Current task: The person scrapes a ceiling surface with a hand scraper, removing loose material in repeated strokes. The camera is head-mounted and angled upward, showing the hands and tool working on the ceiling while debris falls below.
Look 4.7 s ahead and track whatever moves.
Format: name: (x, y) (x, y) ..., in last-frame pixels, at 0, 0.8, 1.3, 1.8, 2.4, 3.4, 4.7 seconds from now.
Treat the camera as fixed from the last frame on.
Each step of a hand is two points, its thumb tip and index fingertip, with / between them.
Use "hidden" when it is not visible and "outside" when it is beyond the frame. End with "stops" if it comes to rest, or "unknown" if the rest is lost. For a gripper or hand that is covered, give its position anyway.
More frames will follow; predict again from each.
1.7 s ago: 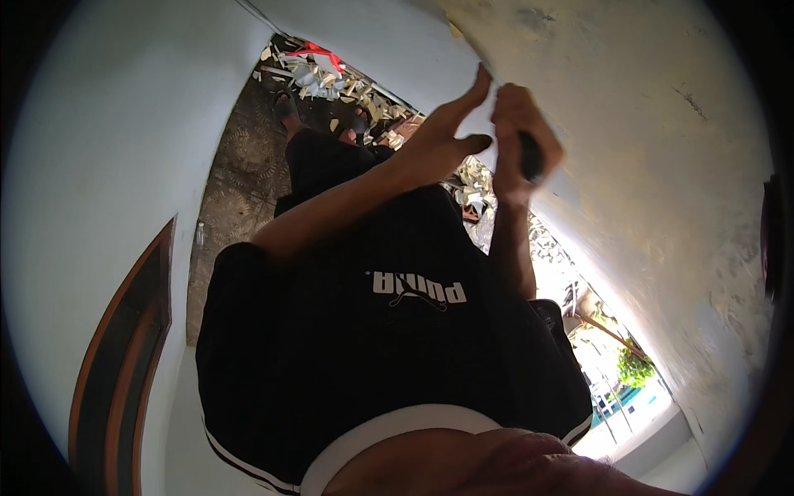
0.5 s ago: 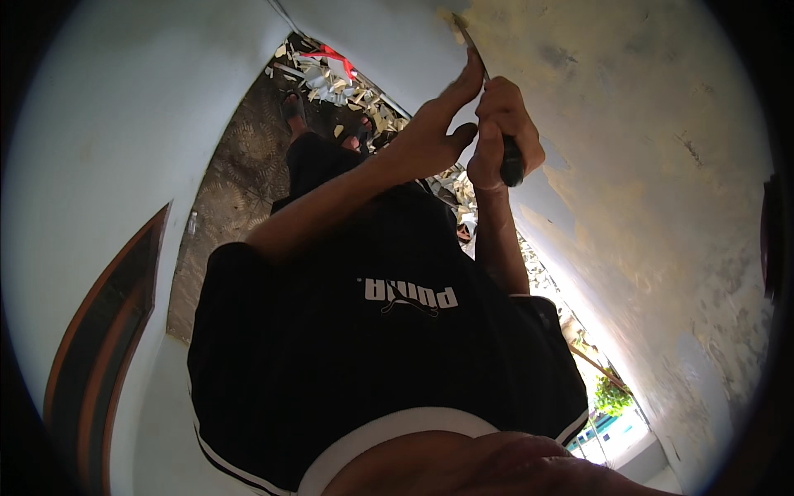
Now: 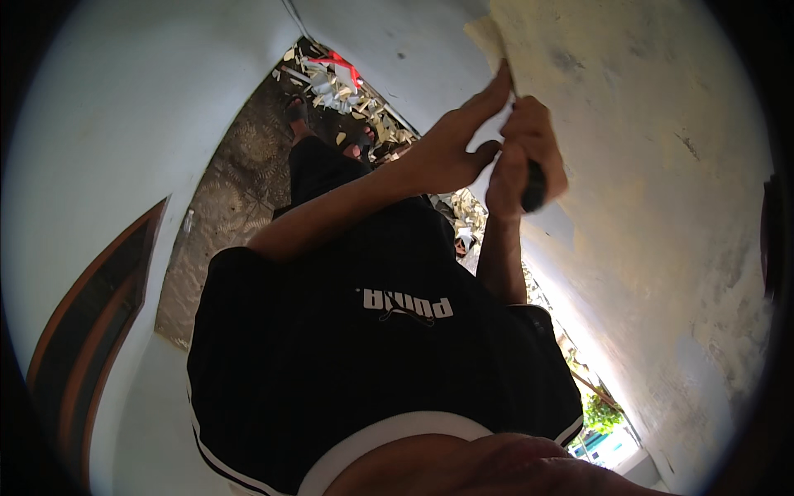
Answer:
metal scraper with black and red handle: (515, 94) (475, 41) (466, 34) (531, 101) (520, 99) (521, 86) (520, 76)
left hand: (490, 146)/(507, 65) (475, 106)/(467, 26) (456, 98)/(456, 11) (492, 122)/(524, 70) (478, 111)/(512, 50) (493, 106)/(503, 41) (490, 96)/(509, 25)
right hand: (511, 141)/(507, 139) (487, 79)/(483, 78) (463, 76)/(460, 74) (524, 159)/(541, 114) (507, 155)/(526, 116) (531, 129)/(522, 102) (531, 111)/(524, 85)

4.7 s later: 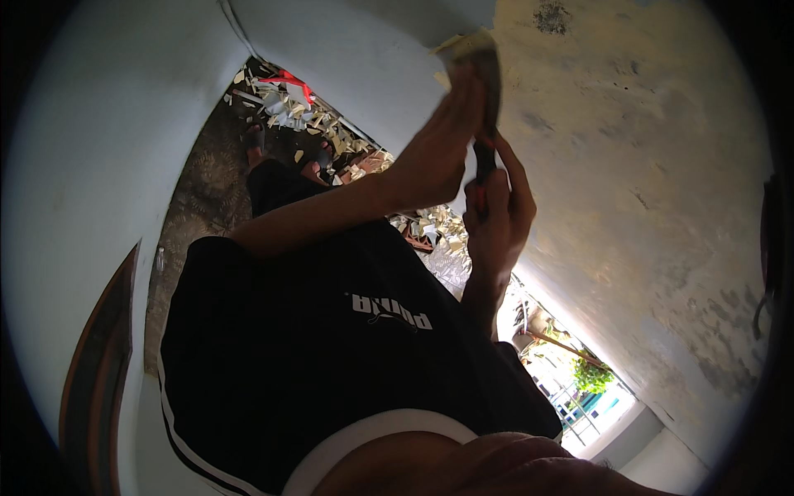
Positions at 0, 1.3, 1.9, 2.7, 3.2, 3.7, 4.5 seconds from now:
metal scraper with black and red handle: (488, 129) (513, 132) (506, 141) (497, 125) (482, 129) (483, 103) (503, 119)
left hand: (458, 144)/(480, 82) (471, 137)/(514, 82) (476, 151)/(505, 94) (463, 135)/(489, 73) (447, 139)/(481, 83) (455, 116)/(479, 53) (490, 120)/(528, 62)
right hand: (498, 164)/(491, 135) (515, 178)/(513, 143) (497, 187)/(497, 158) (499, 164)/(496, 131) (490, 169)/(476, 139) (450, 152)/(463, 135) (498, 166)/(506, 124)

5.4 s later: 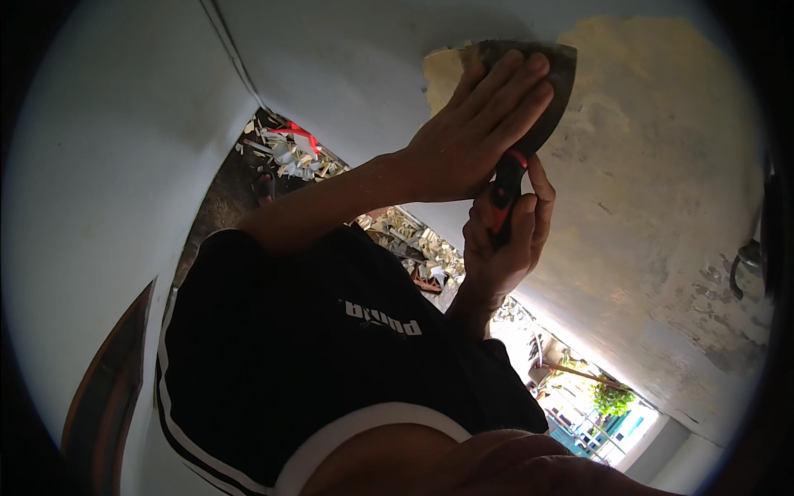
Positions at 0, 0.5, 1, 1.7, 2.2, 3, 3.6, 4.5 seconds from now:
metal scraper with black and red handle: (525, 145) (510, 150) (502, 167) (493, 156) (501, 143) (506, 147) (496, 151) (477, 137)
left hand: (524, 154)/(550, 91) (502, 160)/(533, 99) (493, 176)/(514, 120) (488, 171)/(498, 105) (491, 149)/(524, 94) (509, 148)/(561, 98) (499, 155)/(526, 96) (476, 144)/(506, 89)
right hand: (538, 205)/(530, 164) (518, 186)/(513, 153) (506, 199)/(506, 170) (488, 191)/(490, 166) (472, 193)/(486, 169) (467, 181)/(488, 158) (466, 201)/(483, 174) (469, 180)/(466, 153)

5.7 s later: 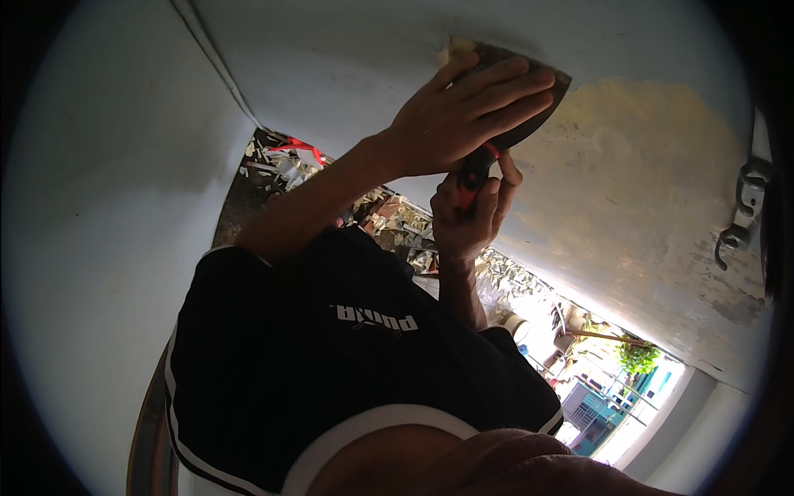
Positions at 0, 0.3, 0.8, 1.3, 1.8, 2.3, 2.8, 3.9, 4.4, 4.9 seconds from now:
metal scraper with black and red handle: (499, 143) (487, 106) (503, 173) (510, 154) (499, 146) (508, 145) (505, 154) (555, 171) (517, 168) (524, 160)
left hand: (503, 146)/(542, 106) (497, 121)/(518, 57) (504, 172)/(543, 135) (513, 151)/(550, 121) (501, 141)/(538, 109) (510, 141)/(560, 117) (508, 151)/(558, 134) (556, 166)/(607, 161) (518, 172)/(568, 155) (522, 161)/(576, 146)
right hand: (484, 186)/(494, 155) (475, 157)/(475, 128) (504, 207)/(492, 177) (501, 193)/(504, 163) (493, 185)/(498, 151) (498, 180)/(490, 147) (500, 187)/(491, 152) (534, 204)/(532, 172) (508, 199)/(504, 171) (506, 196)/(503, 164)

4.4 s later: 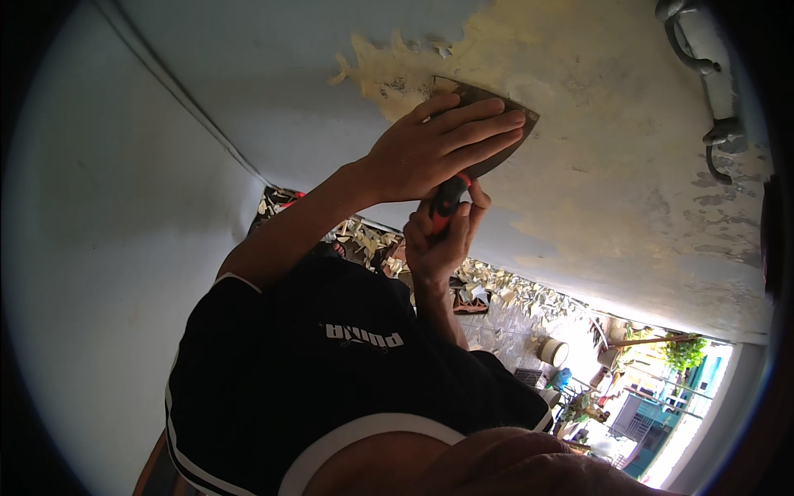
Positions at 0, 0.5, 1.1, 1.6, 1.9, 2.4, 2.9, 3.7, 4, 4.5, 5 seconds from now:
metal scraper with black and red handle: (473, 170) (473, 159) (507, 156) (471, 166) (450, 147) (432, 133) (460, 131) (465, 133) (451, 139) (477, 117) (465, 136)
left hand: (474, 174)/(516, 139) (472, 161)/(516, 126) (509, 154)/(565, 123) (475, 163)/(518, 129) (459, 149)/(499, 107) (434, 125)/(474, 89) (471, 131)/(518, 94) (480, 128)/(519, 84) (462, 132)/(505, 97) (484, 118)/(533, 77) (483, 141)/(520, 94)
right hand: (472, 204)/(467, 178) (465, 200)/(460, 170) (498, 201)/(493, 164) (466, 201)/(462, 172) (447, 188)/(442, 157) (427, 168)/(423, 138) (455, 169)/(451, 136) (464, 170)/(457, 136) (446, 176)/(444, 142) (471, 163)/(465, 126) (461, 176)/(456, 140)

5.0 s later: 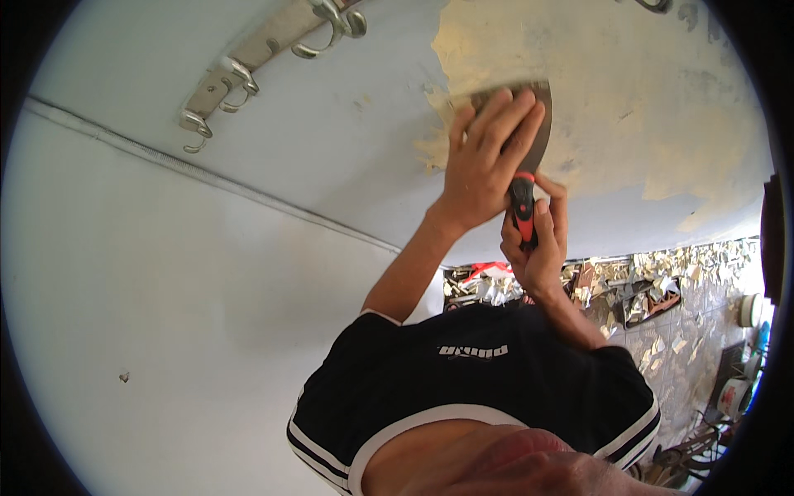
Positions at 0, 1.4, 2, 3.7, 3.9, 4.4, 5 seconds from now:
metal scraper with black and red handle: (527, 166) (529, 138) (521, 144) (507, 134) (504, 109) (541, 122) (532, 137)
left hand: (542, 160)/(535, 107) (538, 128)/(545, 76) (528, 135)/(531, 84) (511, 123)/(503, 72) (513, 103)/(500, 45) (538, 134)/(540, 92) (534, 124)/(522, 74)
right hand: (544, 197)/(528, 171) (549, 173)/(532, 145) (542, 176)/(524, 151) (527, 165)/(509, 141) (533, 146)/(516, 122) (529, 182)/(550, 133) (537, 172)/(556, 136)

